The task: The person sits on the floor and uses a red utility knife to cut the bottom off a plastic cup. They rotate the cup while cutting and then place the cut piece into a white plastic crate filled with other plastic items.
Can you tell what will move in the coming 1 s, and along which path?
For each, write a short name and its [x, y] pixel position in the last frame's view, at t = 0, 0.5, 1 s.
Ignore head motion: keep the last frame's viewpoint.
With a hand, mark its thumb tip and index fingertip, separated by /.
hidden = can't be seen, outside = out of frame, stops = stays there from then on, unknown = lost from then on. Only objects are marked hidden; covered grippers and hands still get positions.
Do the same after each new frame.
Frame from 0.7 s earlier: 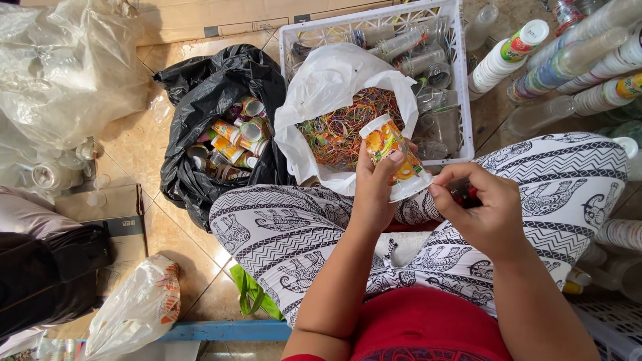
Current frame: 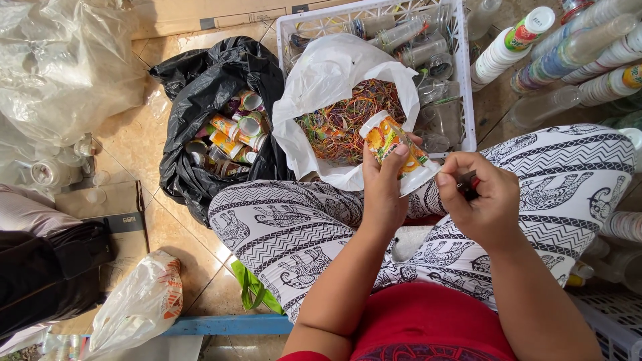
left hand: [403, 149]/[391, 133] [375, 138]/[397, 128] [379, 136]/[407, 124]
right hand: [442, 171]/[445, 177] [449, 178]/[447, 180] [436, 173]/[443, 157]

